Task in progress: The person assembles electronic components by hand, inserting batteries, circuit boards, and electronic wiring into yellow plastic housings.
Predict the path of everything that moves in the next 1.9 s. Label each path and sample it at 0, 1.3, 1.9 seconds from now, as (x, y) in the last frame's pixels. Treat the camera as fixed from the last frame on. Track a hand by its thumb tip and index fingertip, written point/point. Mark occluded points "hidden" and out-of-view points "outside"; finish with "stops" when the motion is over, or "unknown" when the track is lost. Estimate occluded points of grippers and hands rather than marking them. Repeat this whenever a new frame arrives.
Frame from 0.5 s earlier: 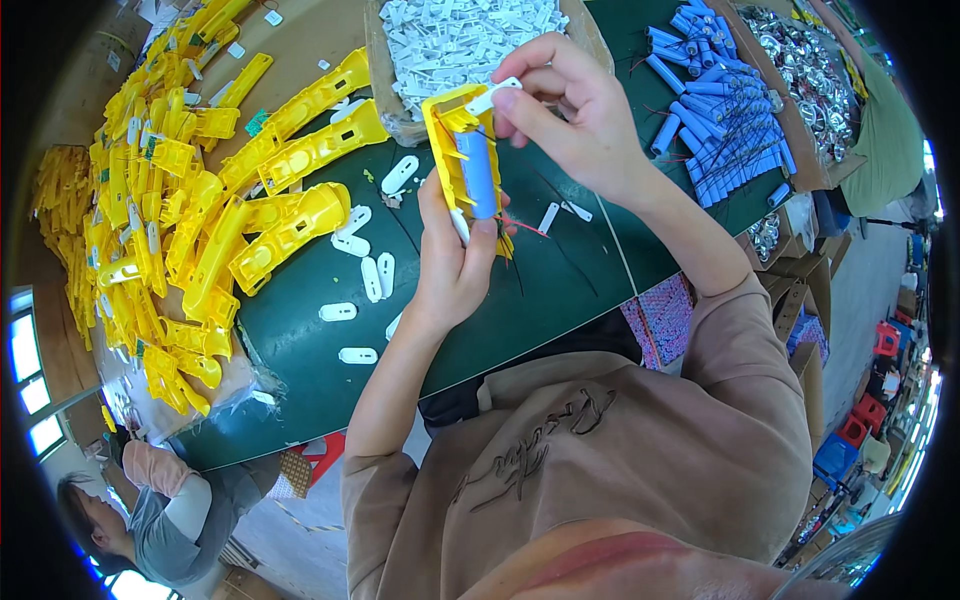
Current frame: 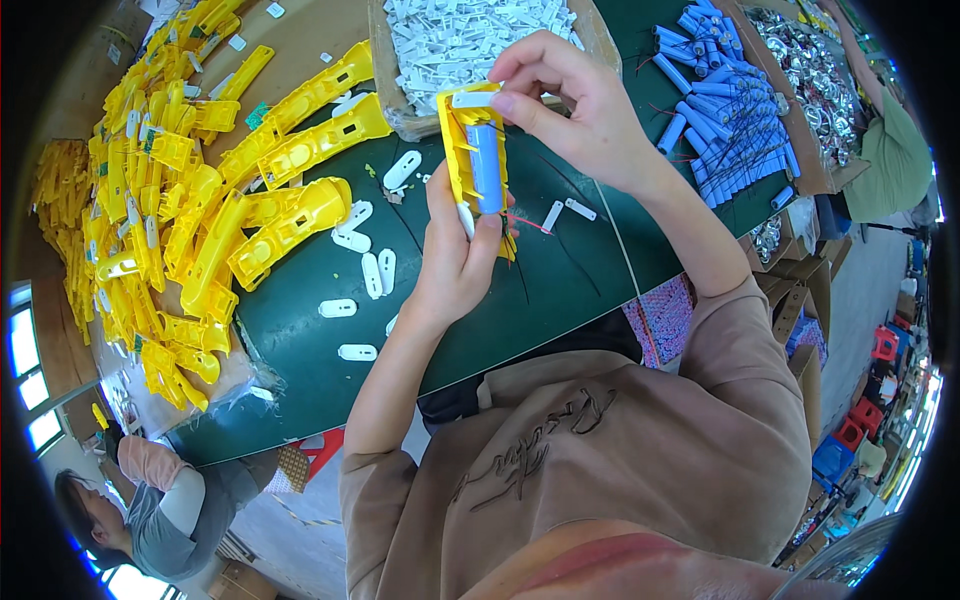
yellow plastic housing with blue battery: (477, 168) (494, 174) outside
left hand: (486, 215)/(461, 152) (497, 204)/(482, 150) (215, 125)/(214, 87)
right hand: (500, 104)/(494, 96) (495, 147)/(471, 88) outside

